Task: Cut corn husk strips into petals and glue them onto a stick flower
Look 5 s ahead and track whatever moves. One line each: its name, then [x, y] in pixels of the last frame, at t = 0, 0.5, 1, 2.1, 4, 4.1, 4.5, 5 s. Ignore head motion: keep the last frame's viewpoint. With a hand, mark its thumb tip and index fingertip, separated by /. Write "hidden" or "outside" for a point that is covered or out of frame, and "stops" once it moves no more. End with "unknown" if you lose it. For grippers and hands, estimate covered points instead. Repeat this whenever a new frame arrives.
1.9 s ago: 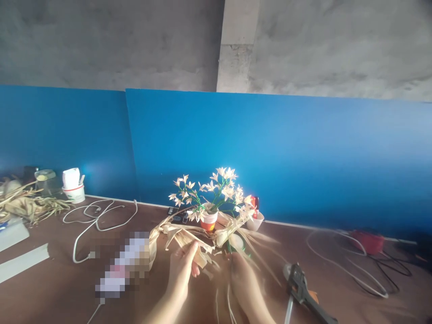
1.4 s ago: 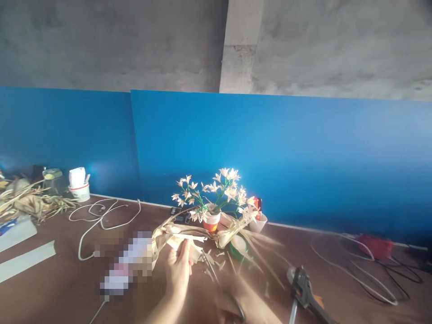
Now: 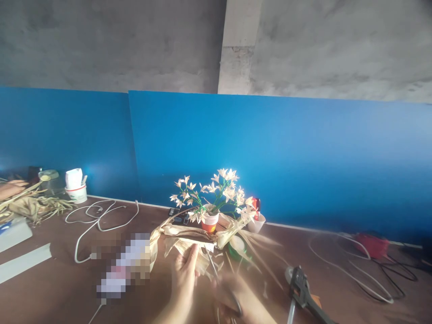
metal scissors: [219, 281] [220, 282] [222, 283] [225, 288] [223, 299] [224, 298] [224, 299] [227, 294]
wide dried corn husk: [190, 248] [191, 247] [194, 247] [198, 253] hidden [199, 254] stops
right hand: [209, 288]/[213, 293] [215, 274]/[214, 293] [208, 293]/[216, 298] [219, 306]/[223, 308] [228, 323]/outside [229, 323]/outside [228, 321]/[224, 323] [221, 315]/[219, 313]

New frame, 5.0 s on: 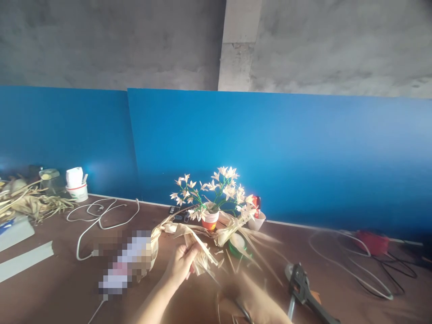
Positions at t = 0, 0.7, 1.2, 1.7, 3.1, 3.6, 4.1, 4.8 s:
metal scissors: [227, 291] [225, 288] [223, 290] [221, 289] [224, 288] [226, 281] [227, 283] [227, 286]
left hand: [203, 243]/[207, 249] [197, 237]/[200, 245] [198, 239]/[200, 252] [197, 240]/[203, 249] [194, 237]/[200, 237] unknown
right hand: [221, 311]/[219, 309] [221, 298]/[214, 285] [215, 288]/[209, 279] [211, 289]/[210, 285] [213, 295]/[214, 295] [226, 299]/[227, 307] [224, 298]/[223, 304] [230, 304]/[225, 304]

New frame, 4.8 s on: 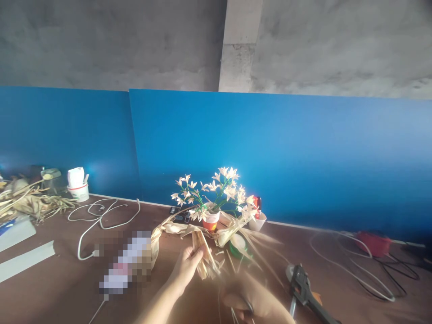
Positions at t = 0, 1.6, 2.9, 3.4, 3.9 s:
metal scissors: [228, 287] [231, 262] [226, 268] [220, 274] [219, 271]
wide dried corn husk: [202, 252] [206, 277] [194, 248] stops
left hand: [207, 245]/[210, 254] [207, 261]/[215, 263] [205, 244]/[205, 251] [207, 246]/[208, 257] [208, 247]/[210, 257]
right hand: [231, 305]/[226, 305] [224, 279]/[220, 269] [218, 273]/[218, 273] [215, 285]/[212, 284] [215, 278]/[213, 287]

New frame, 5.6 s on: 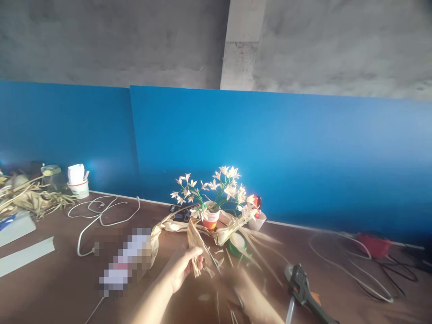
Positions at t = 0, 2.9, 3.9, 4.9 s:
metal scissors: [223, 277] [220, 290] stops
left hand: [204, 249]/[200, 252] [199, 242]/[196, 245] [202, 241]/[202, 245] [201, 238]/[199, 243]
right hand: [213, 289]/[217, 295] [209, 306]/[212, 305] [211, 286]/[204, 280] [214, 278]/[212, 290]

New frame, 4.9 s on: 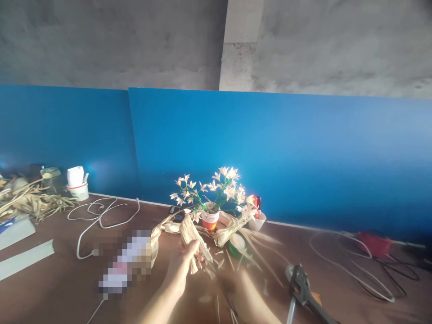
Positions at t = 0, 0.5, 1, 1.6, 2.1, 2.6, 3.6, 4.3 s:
metal scissors: [223, 291] [224, 290] [224, 287] [226, 288] [225, 285] stops
wide dried corn husk: [192, 240] [192, 242] [196, 245] [198, 247] [194, 243] [191, 239] [197, 241] [197, 241]
left hand: [201, 239]/[199, 244] [200, 239]/[200, 244] [205, 245]/[205, 251] [209, 248]/[207, 253] [202, 242]/[201, 253] [200, 241]/[197, 244] [206, 247]/[204, 258] [204, 247]/[203, 253]
right hand: [214, 279]/[212, 292] [214, 275]/[212, 288] [213, 279]/[213, 290] [209, 282]/[210, 287] [211, 294]/[213, 296] [223, 299]/[223, 304] [222, 298]/[228, 310] [220, 297]/[236, 315]

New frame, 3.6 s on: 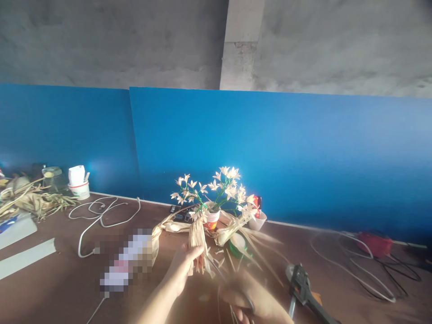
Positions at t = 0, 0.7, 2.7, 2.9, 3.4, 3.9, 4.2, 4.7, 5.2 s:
metal scissors: [225, 281] [226, 281] [241, 254] [242, 254] [227, 262] [221, 267] [222, 267] [221, 266] [220, 263]
right hand: [222, 297]/[228, 309] [220, 296]/[236, 314] [228, 262]/[231, 257] [229, 262]/[232, 256] [215, 271]/[214, 264] [215, 277]/[211, 265] [214, 275]/[212, 270] [214, 275]/[211, 270] [219, 270]/[213, 274]

